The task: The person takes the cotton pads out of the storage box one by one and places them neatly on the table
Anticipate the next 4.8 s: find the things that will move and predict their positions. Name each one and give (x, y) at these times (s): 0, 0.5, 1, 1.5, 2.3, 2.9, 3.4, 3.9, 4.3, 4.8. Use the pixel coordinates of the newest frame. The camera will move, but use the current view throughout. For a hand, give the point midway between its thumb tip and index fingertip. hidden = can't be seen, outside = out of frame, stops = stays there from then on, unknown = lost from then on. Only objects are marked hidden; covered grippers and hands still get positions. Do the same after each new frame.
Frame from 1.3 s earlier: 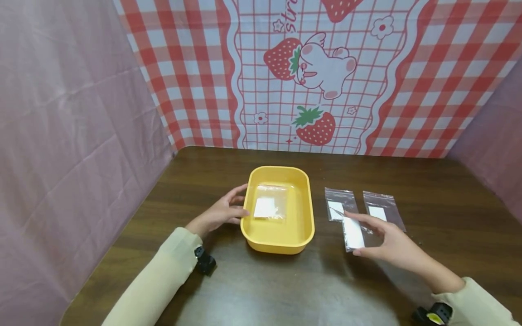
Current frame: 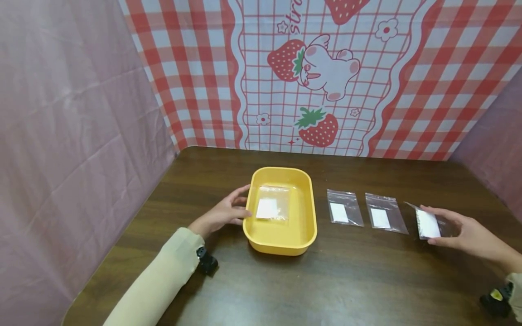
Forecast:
right hand: (426, 222) (427, 218) (428, 218) (425, 217) (424, 204) (400, 200) (381, 196) (358, 191) (341, 182) (322, 171)

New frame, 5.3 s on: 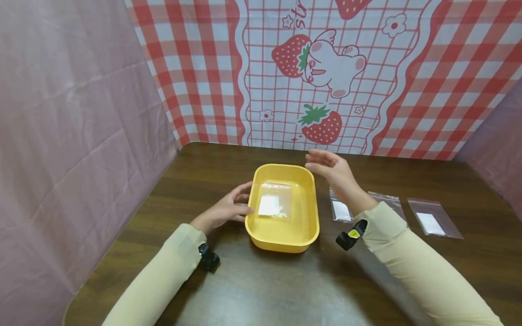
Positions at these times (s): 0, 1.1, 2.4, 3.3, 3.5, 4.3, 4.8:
clear zip bag with white cotton pad: (274, 201) (274, 201) (271, 201) (273, 186) (274, 183) (291, 185) (315, 198)
right hand: (312, 157) (285, 157) (273, 202) (276, 188) (276, 185) (291, 185) (312, 198)

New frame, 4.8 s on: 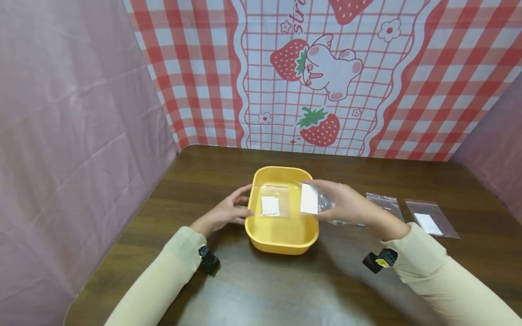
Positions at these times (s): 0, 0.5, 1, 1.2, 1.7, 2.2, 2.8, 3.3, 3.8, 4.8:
clear zip bag with white cotton pad: (313, 199) (344, 229) (354, 250) (354, 255) (354, 259) (353, 261) (340, 259) stops
right hand: (311, 199) (341, 228) (351, 249) (351, 254) (351, 262) (349, 257) (340, 231) (326, 210) (309, 195) (289, 168)

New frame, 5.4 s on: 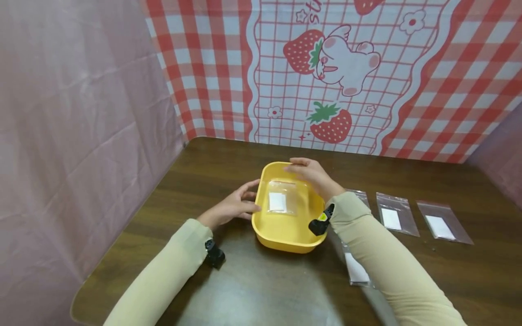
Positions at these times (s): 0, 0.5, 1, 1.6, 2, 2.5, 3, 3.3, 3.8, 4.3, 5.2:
clear zip bag with white cotton pad: (282, 198) (282, 198) (280, 199) (280, 192) (282, 182) (292, 174) (314, 186) (337, 200) (378, 224) (408, 249) (415, 265)
right hand: (292, 165) (281, 189) (282, 201) (283, 194) (285, 185) (295, 176) (314, 188) (335, 201) (373, 222) (401, 246) (411, 264)

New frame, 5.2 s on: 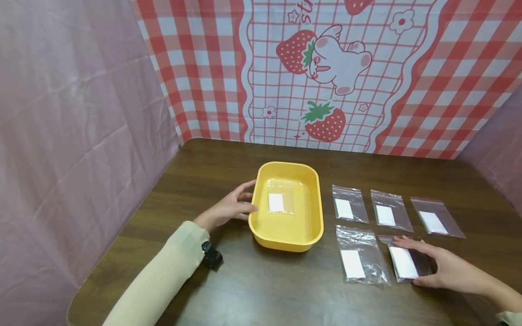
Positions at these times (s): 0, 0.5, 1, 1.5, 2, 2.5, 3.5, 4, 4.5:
right hand: (405, 259) (404, 256) (387, 226) (357, 204) (330, 188) (312, 168) (280, 176) (281, 199) (283, 199)

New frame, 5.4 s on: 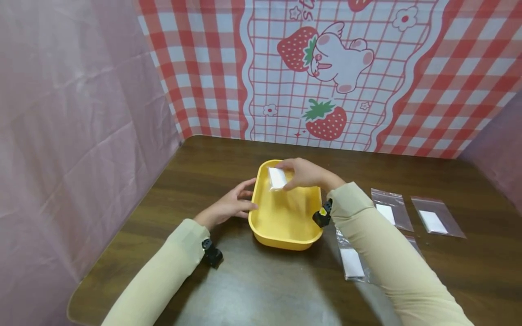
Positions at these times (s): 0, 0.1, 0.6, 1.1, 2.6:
clear zip bag with white cotton pad: (281, 178) (284, 178) (307, 186) (343, 211) (460, 263)
right hand: (284, 179) (286, 179) (307, 187) (342, 209) (460, 262)

